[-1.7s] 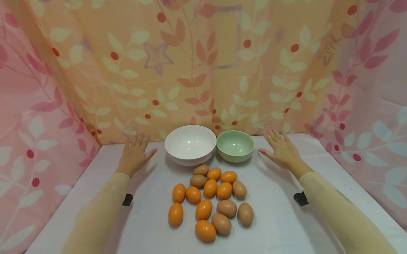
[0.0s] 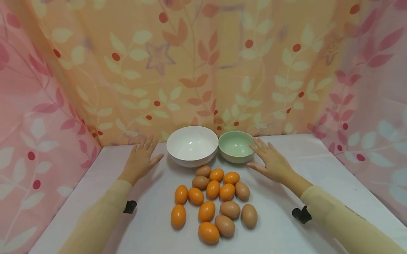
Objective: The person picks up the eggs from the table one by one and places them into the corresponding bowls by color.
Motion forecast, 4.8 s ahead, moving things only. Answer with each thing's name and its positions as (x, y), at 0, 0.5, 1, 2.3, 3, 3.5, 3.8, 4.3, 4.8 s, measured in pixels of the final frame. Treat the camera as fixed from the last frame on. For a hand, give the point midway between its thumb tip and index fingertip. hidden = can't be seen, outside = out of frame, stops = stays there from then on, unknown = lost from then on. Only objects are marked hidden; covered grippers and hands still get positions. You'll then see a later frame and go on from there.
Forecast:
left hand: (158, 147) (158, 148) (160, 148) (166, 148) stops
right hand: (249, 156) (247, 158) (246, 162) (245, 174) (245, 178) (244, 182) (243, 183) (241, 187) (240, 188)

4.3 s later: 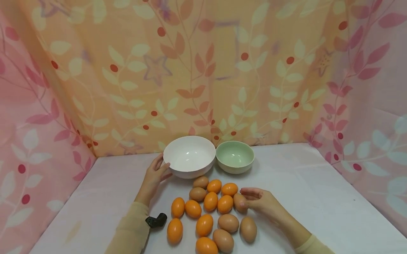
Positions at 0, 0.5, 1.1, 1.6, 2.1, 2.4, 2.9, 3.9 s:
brown egg: (240, 202) (240, 202) (241, 203) (241, 203) (241, 202) (241, 203) (242, 199) (236, 179)
right hand: (239, 197) (238, 198) (238, 199) (239, 200) (239, 201) (239, 200) (241, 196) (234, 175)

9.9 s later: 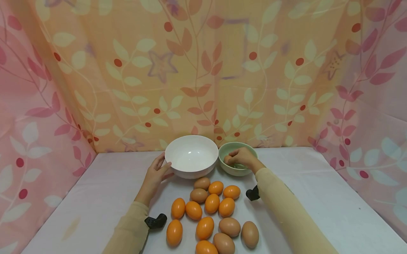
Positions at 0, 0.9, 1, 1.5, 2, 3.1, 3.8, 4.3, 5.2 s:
right hand: (227, 160) (227, 155) (227, 154) (229, 158) (229, 165) (234, 181) (234, 185) (234, 185) (231, 189)

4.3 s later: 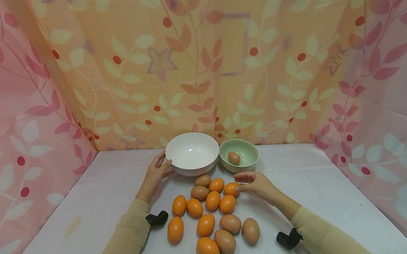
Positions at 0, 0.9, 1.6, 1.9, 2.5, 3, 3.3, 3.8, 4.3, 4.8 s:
orange egg: (232, 190) (232, 190) (232, 189) (231, 189) (233, 186) (230, 174) (226, 169) (220, 163) (212, 155) (206, 149)
right hand: (234, 183) (232, 187) (230, 187) (231, 187) (231, 182) (228, 171) (224, 166) (218, 161) (210, 152) (204, 146)

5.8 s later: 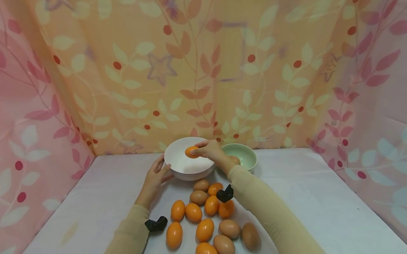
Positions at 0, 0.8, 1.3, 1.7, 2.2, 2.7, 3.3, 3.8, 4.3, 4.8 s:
orange egg: (193, 152) (188, 158) (188, 163) (188, 166) stops
right hand: (191, 149) (186, 156) (186, 161) (187, 164) (187, 166) (187, 167) (187, 168) (187, 167) (191, 157) (206, 162)

